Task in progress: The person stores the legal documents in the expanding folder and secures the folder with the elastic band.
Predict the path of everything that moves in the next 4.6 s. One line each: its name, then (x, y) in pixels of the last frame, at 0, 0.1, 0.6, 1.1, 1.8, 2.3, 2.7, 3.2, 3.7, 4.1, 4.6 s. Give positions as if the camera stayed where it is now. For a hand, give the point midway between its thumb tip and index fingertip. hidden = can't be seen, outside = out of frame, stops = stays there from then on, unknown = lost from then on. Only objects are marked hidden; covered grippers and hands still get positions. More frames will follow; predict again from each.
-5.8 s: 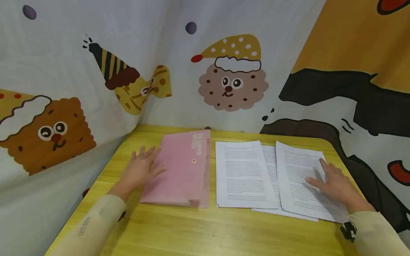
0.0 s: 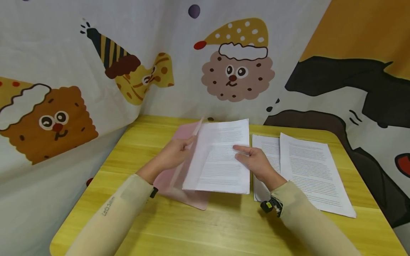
pink expanding folder: (183, 164) (183, 164) (188, 163) (188, 163) (193, 165) stops
stack of printed documents: (220, 156) (217, 158) (207, 161) (206, 161) (200, 162) (202, 162) (202, 163) (200, 161) (200, 161) (198, 157) (197, 156)
stack of printed documents: (311, 173) (311, 173) (311, 173) (311, 173) (311, 173) (311, 173) (311, 173) (309, 172) (311, 172) (311, 172) (303, 167)
right hand: (235, 152) (233, 152) (220, 153) (229, 152) (214, 152) (239, 151) (328, 156) (336, 172) (333, 171) (329, 164) (322, 163)

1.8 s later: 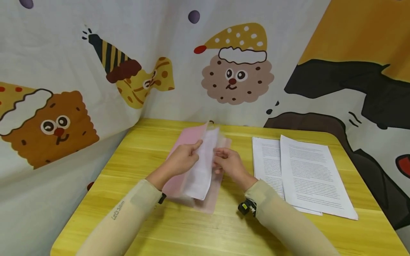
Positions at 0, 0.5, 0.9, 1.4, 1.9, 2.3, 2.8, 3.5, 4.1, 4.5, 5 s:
stack of printed documents: (313, 175) (313, 175) (313, 175) (310, 174) (312, 174) (312, 173) (304, 169) (266, 155) (255, 154) (264, 149) (254, 160)
left hand: (201, 147) (200, 146) (200, 147) (197, 146) (196, 145) (192, 141) (191, 140) (193, 140) (196, 141) (195, 140) (200, 140)
right hand: (214, 154) (239, 153) (329, 158) (337, 174) (334, 173) (330, 166) (323, 165) (282, 152) (268, 151) (278, 147) (269, 156)

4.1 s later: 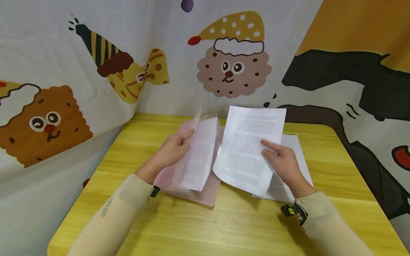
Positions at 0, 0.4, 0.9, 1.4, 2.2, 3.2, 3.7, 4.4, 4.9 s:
stack of printed documents: (199, 155) (198, 154) (202, 154) (205, 155) (205, 155) (206, 156) (206, 156) (210, 163) (214, 167)
stack of printed documents: (251, 149) (260, 144) (250, 156) (235, 167) (227, 161) (219, 160) (219, 160) hidden hidden
stack of printed documents: (282, 178) (282, 178) (282, 178) (282, 178) (282, 178) (282, 178) (282, 178) (282, 178) (269, 168)
left hand: (192, 136) (191, 135) (196, 136) (199, 137) (198, 136) (199, 137) (199, 137) (206, 145) (213, 153)
right hand: (265, 145) (275, 141) (265, 151) (244, 158) (244, 156) (223, 159) (242, 156) (321, 158) (296, 155)

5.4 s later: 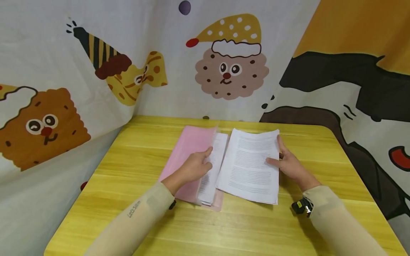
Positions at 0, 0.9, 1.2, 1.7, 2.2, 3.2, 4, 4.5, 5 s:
pink expanding folder: (194, 166) (197, 155) (196, 157) stops
stack of printed documents: (212, 169) (200, 150) (200, 152) (203, 155) (204, 155) stops
stack of printed documents: (250, 166) (285, 131) (287, 115) (282, 111) (270, 132) (288, 122) (251, 154) (243, 163) (239, 166)
left hand: (211, 154) (185, 133) (186, 134) (190, 138) (190, 138) (192, 138) (193, 138) (193, 139) (197, 139)
right hand: (272, 148) (300, 130) (303, 116) (292, 114) (282, 132) (300, 128) (264, 146) (255, 158) (250, 160)

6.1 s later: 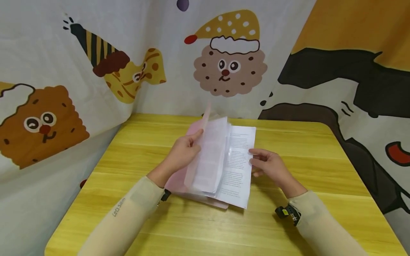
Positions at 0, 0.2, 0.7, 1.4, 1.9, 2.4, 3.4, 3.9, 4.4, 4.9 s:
stack of printed documents: (235, 165) (236, 165) (232, 165) (228, 165) (229, 165) (227, 164) hidden hidden hidden hidden
left hand: (201, 137) (202, 137) (203, 138) (202, 138) (202, 138) (202, 138) (208, 169) (216, 170) (218, 169) unknown
right hand: (250, 156) (253, 158) (240, 157) (232, 156) (233, 160) (239, 155) (266, 158) (263, 161) (263, 163) (264, 147)

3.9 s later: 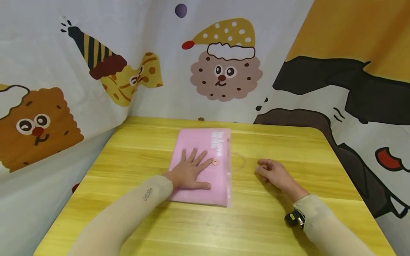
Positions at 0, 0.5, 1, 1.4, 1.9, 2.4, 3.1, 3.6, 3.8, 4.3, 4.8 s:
right hand: (258, 165) (258, 166) (259, 151) (245, 151) (238, 155) (229, 155) (223, 158) (217, 163) (217, 165) (216, 164) (214, 163)

